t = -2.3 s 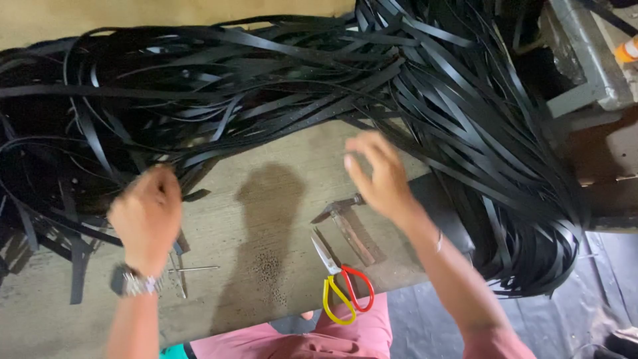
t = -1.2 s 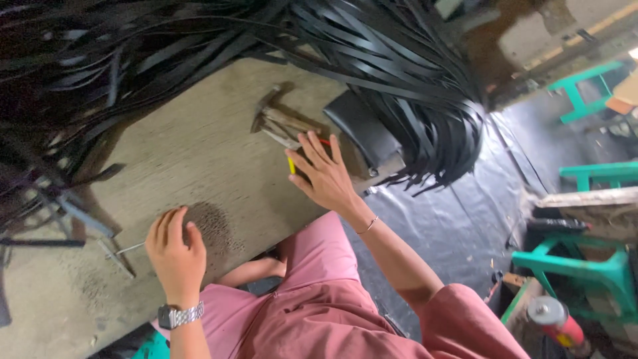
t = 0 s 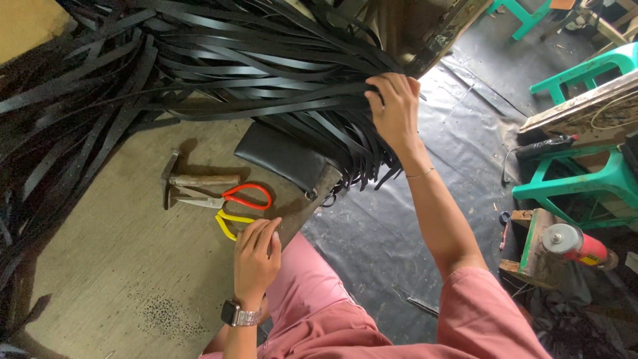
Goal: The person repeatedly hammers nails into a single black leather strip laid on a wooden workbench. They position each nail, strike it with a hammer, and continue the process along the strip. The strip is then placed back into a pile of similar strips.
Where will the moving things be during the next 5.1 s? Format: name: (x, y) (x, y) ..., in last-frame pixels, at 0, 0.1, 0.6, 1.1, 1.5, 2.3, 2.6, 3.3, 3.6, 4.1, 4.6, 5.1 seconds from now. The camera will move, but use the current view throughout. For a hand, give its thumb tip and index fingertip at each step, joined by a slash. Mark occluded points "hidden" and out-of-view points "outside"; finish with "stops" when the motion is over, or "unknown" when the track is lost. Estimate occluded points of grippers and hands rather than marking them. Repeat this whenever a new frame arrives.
black leather strip: (299, 102) (307, 103) (287, 175) (154, 263) (121, 279) (108, 305) (115, 308) (129, 282) (131, 279) (123, 284) stops
left hand: (274, 235)/(279, 220) (274, 235)/(279, 221) (282, 258)/(291, 244) (232, 336)/(235, 327) outside/(213, 348) (170, 347)/(209, 350) outside (200, 351)/(191, 346) outside outside outside outside/(101, 355)
right hand: (368, 87)/(367, 83) (375, 85)/(377, 77) (301, 230)/(309, 224) (142, 311)/(134, 308) outside (151, 340)/(133, 335) (147, 344)/(121, 333) (146, 336)/(121, 311) (149, 333)/(124, 292) (150, 340)/(118, 302) (150, 339)/(119, 302) (158, 341)/(119, 306)

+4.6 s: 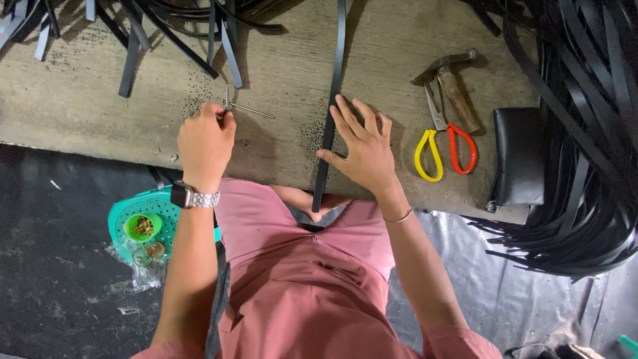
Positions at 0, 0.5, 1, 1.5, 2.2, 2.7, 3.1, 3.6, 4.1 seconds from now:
wooden-handled hammer: (454, 90) (454, 90) (454, 90) (454, 90) (454, 90) (454, 90) (454, 90) (453, 92) (397, 147)
thin metal hole punch: (226, 108) (288, 129) (304, 122) (315, 129) (319, 129) (321, 133) (320, 141) (318, 152) (316, 153)
left hand: (228, 114)/(223, 119) (286, 123)/(292, 123) (305, 122)/(309, 124) (318, 132)/(321, 130) (320, 132)/(322, 136) (327, 136)/(326, 144) (326, 140)/(325, 150) stops
right hand: (314, 152)/(330, 107) (313, 160)/(329, 109) (311, 174)/(330, 109) (310, 173)/(328, 111) (312, 172)/(328, 112) (314, 173)/(329, 112) (324, 161)/(339, 116) (455, 108)/(468, 99) (391, 168)/(410, 173)

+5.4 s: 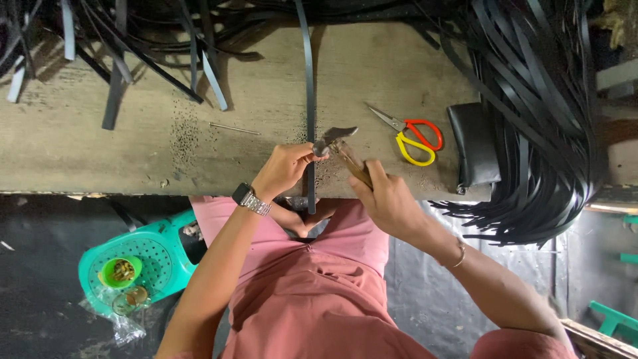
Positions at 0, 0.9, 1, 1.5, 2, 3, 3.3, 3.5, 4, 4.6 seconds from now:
wooden-handled hammer: (348, 159) (358, 163) (390, 148) (380, 130) (380, 130) (380, 130) (380, 130) (382, 125) (393, 144) (352, 150)
thin metal hole punch: (317, 153) (318, 157) (319, 153) (319, 153) (294, 120) (307, 138) (310, 140) (311, 142) (314, 143) (316, 147)
left hand: (317, 156)/(317, 166) (318, 159)/(319, 166) (318, 157)/(321, 165) (320, 153)/(322, 158) (292, 113)/(299, 116) (313, 137)/(315, 141) (312, 140)/(318, 147) (310, 141)/(317, 149) (309, 142)/(313, 156) (308, 146)/(310, 159)
right hand: (350, 182)/(364, 180) (363, 194)/(373, 189) (384, 174)/(397, 175) (328, 160)/(326, 139) (307, 170)/(314, 137) (309, 177)/(318, 146) (360, 143)/(382, 117) (381, 139)/(396, 126) (375, 163)/(397, 166) (349, 176)/(363, 168)

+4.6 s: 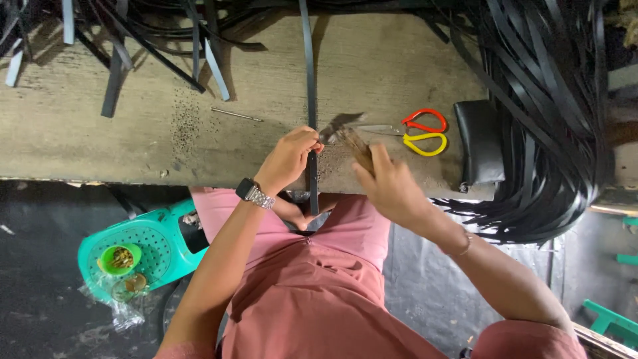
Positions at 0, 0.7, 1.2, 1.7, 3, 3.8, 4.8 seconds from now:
wooden-handled hammer: (356, 146) (529, 197) (413, 94) (403, 98) (403, 98) (390, 106) (437, 156)
thin metal hole punch: (319, 142) (320, 141) (319, 142) (320, 140) (307, 128) (317, 136) (317, 140)
left hand: (311, 140)/(312, 154) (309, 144)/(314, 154) (319, 144)/(318, 151) (323, 143)/(318, 147) (315, 129)/(315, 134) (315, 138)/(316, 147) (311, 142)/(315, 151)
right hand: (352, 172)/(366, 165) (430, 170)/(445, 164) (407, 113)/(422, 99) (315, 154)/(320, 140) (308, 164)/(318, 135) (387, 124)/(403, 118) (379, 174)/(393, 167)

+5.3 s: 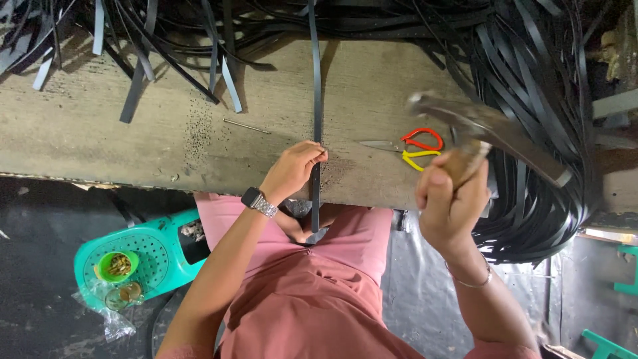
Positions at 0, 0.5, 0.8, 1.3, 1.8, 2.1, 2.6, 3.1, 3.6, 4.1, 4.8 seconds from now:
wooden-handled hammer: (473, 150) (408, 114) (408, 114) (408, 114) (408, 114) (408, 114) (406, 113) (380, 125) (390, 140) (362, 157) (341, 178)
thin metal hole punch: (323, 153) (324, 150) (319, 146) (307, 135) (313, 137) (314, 136) (320, 142) (322, 145) (322, 146) (313, 139) (307, 135)
left hand: (321, 155)/(321, 161) (327, 154)/(324, 158) (324, 148)/(321, 154) (309, 129)/(314, 132) (320, 134)/(321, 135) (321, 134)/(323, 137) (321, 141)/(323, 149) (318, 147)/(321, 152) (319, 148)/(322, 154) (314, 137)/(316, 148) (311, 131)/(315, 138)
right hand: (430, 167)/(430, 161) (373, 141)/(382, 122) (313, 168)/(320, 143) (310, 172)/(319, 142) (309, 178)/(322, 147) (309, 178)/(323, 150) (401, 125)/(423, 117) (380, 149)/(394, 152) (382, 166)/(402, 171) (358, 177)/(366, 184) (339, 197)/(351, 199)

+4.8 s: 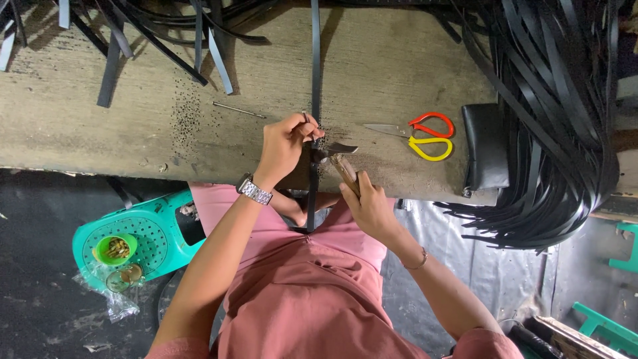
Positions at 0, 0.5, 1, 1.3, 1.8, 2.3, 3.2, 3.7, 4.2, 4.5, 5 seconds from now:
wooden-handled hammer: (344, 170) (345, 167) (354, 163) (409, 141) (359, 133) (366, 136) (399, 102) stops
thin metal hole punch: (308, 124) (313, 125) (320, 132) (321, 134) (322, 134) (324, 133) (322, 133) (297, 122) (301, 124) (309, 128) (311, 126)
left hand: (311, 120)/(316, 127) (315, 123)/(319, 134) (312, 132)/(322, 140) (316, 134)/(321, 144) (312, 135)/(321, 148) (314, 139)/(320, 149) (322, 134)/(323, 142) (297, 115)/(306, 125) (298, 115)/(306, 119) (310, 121)/(313, 124) (312, 119)/(317, 124)
right hand: (341, 189)/(354, 189) (342, 188)/(354, 189) (351, 182)/(361, 187) (378, 161)/(395, 163) (365, 152)/(382, 154) (365, 166)/(383, 169) (348, 137)/(356, 119) (307, 155)/(320, 133) (309, 167)/(320, 137) (309, 168)/(324, 136) (309, 168)/(332, 131)

